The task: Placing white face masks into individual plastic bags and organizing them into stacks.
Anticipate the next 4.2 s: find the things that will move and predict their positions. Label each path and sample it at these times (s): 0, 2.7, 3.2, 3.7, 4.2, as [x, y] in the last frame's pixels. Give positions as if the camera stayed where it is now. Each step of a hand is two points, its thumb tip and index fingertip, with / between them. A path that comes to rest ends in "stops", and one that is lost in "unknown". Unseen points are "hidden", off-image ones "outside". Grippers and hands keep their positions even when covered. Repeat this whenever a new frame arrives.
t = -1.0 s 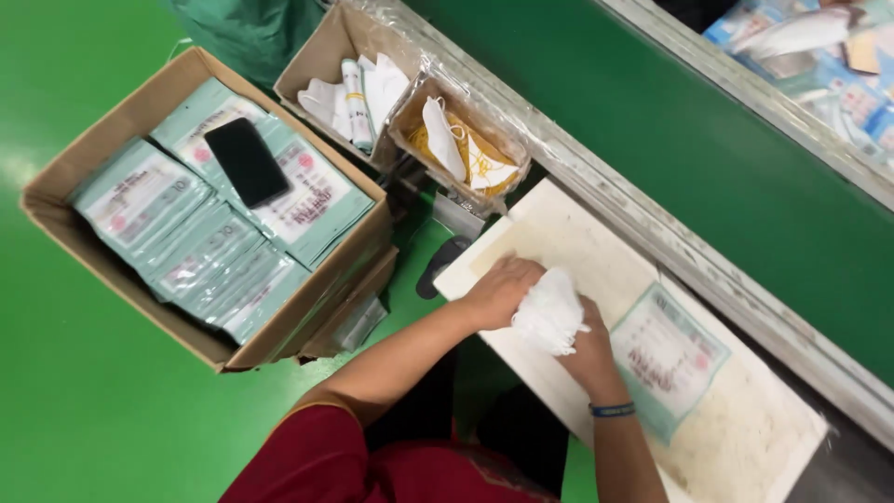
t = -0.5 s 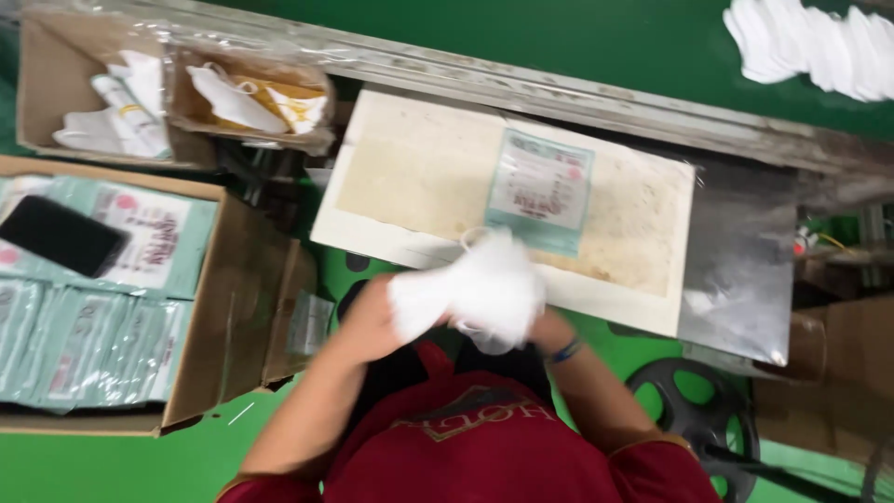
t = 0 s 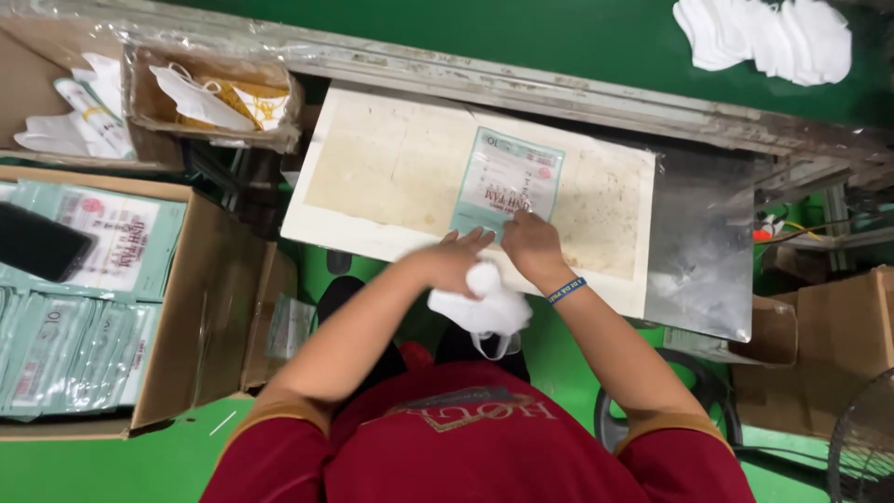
teal printed plastic bag: [508, 184] [429, 350] [435, 358] [495, 306] outside
left hand: [479, 303]/[492, 271] [452, 317]/[444, 302] [443, 327]/[422, 324] [449, 329]/[436, 316] outside

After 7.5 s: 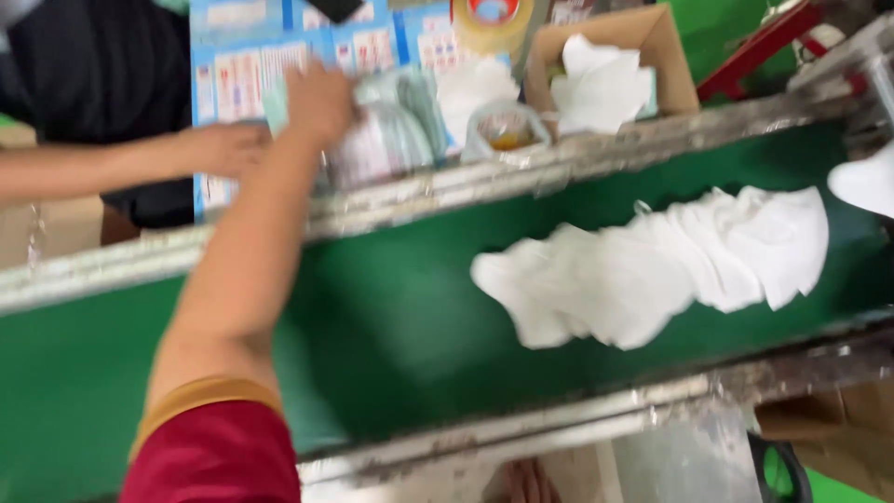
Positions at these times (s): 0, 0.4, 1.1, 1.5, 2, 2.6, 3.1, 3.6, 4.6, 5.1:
a few teal printed plastic bags: [370, 129] [451, 419] [428, 496] stops
stack of white face masks: [580, 286] [580, 286] [580, 286] [502, 194] [378, 338] [346, 471] [361, 461] [336, 497] [389, 486] hidden
left hand: [362, 115]/[356, 90] [376, 401]/[375, 351] [387, 477]/[330, 445] [505, 243]/[426, 219] outside/[363, 449] outside outside outside outside outside

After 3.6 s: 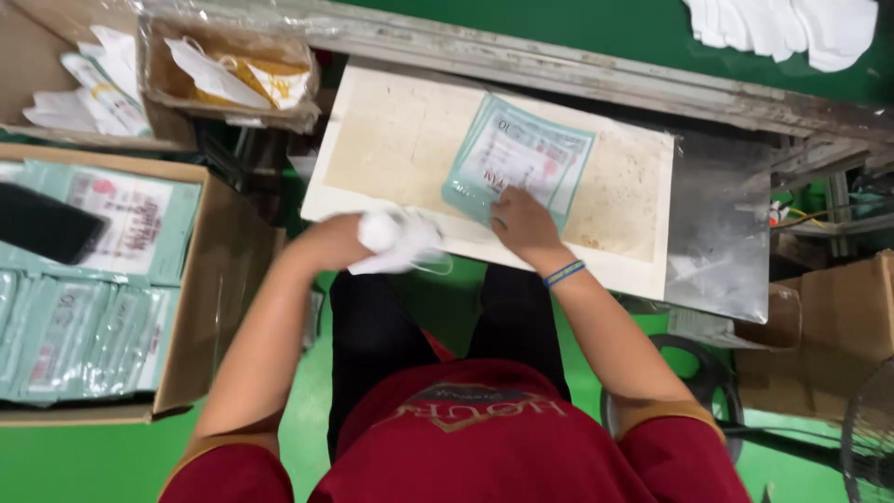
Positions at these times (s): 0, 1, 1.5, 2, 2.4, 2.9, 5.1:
stack of white face masks: [397, 240] [447, 231] hidden hidden hidden hidden hidden
teal printed plastic bag: hidden [536, 210] [462, 278] [473, 310] [484, 318] [498, 295] hidden
left hand: [402, 258]/[406, 229] [431, 238]/[430, 223] [459, 299]/[472, 281] [458, 301]/[447, 267] [455, 306]/[445, 302] [441, 285]/[436, 281] outside
right hand: [491, 219]/[492, 211] [483, 209]/[474, 196] [435, 322]/[425, 285] [488, 287]/[485, 277] [514, 297]/[507, 286] [557, 258]/[555, 251] unknown

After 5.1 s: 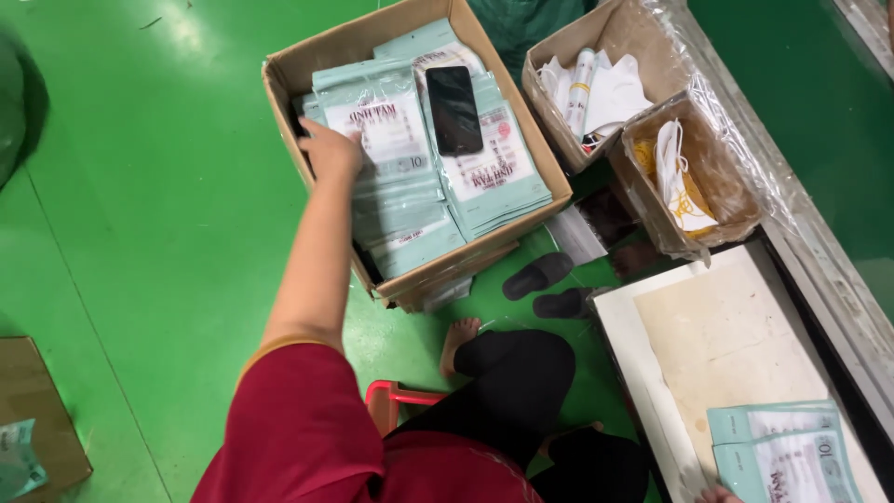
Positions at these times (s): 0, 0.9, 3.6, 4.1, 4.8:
stack of teal plastic bags: [377, 140] [600, 255] hidden hidden hidden
stack of teal plastic bags: [398, 221] [398, 221] [346, 136] [373, 147] [365, 149]
left hand: [357, 129]/[291, 112] [538, 264]/[537, 183] [376, 135]/[359, 117] [347, 106]/[321, 100] [339, 94]/[320, 90]

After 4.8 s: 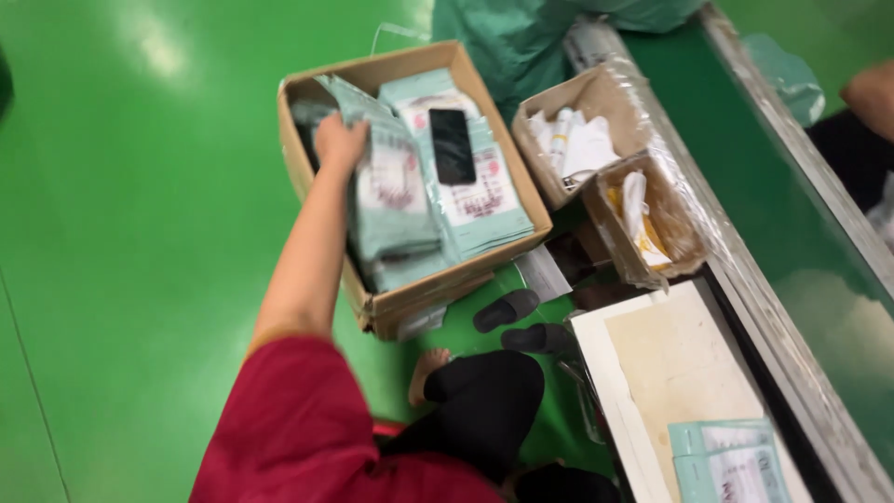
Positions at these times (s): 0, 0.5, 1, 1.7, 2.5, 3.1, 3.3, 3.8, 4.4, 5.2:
stack of teal plastic bags: [387, 175] [718, 443] outside outside outside outside outside outside outside outside
left hand: [369, 123]/[352, 118] [660, 483]/[689, 450] outside outside outside outside outside outside outside outside
right hand: [769, 470]/[781, 442] outside/[704, 446] outside outside outside outside outside outside outside outside

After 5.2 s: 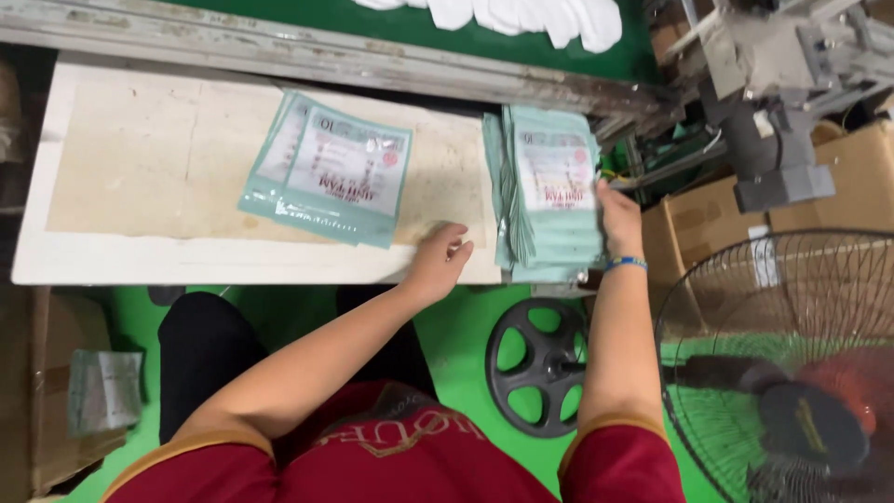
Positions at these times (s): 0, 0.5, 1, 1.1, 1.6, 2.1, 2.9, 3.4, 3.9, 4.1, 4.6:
stack of teal plastic bags: [556, 186] [555, 224] stops
stack of white face masks: [426, 10] hidden hidden hidden hidden hidden outside [247, 47] [209, 295] [226, 302] [283, 336]
left hand: [469, 247]/[464, 231] [285, 386]/[279, 365] [225, 339]/[177, 307] [226, 324]/[174, 300] [240, 296]/[215, 290] [204, 322]/[183, 313] outside [267, 102]/[195, 19] [206, 327]/[171, 251] [231, 331]/[195, 266] [268, 409]/[247, 341]
right hand: [600, 185]/[593, 195] [607, 309]/[590, 310] [348, 350]/[387, 299] [342, 336]/[376, 295] [341, 333]/[333, 318] [335, 338]/[339, 306] [290, 61]/[321, 30] [318, 90]/[334, 54] [249, 324]/[233, 263] [241, 334]/[235, 282] [303, 361]/[287, 320]

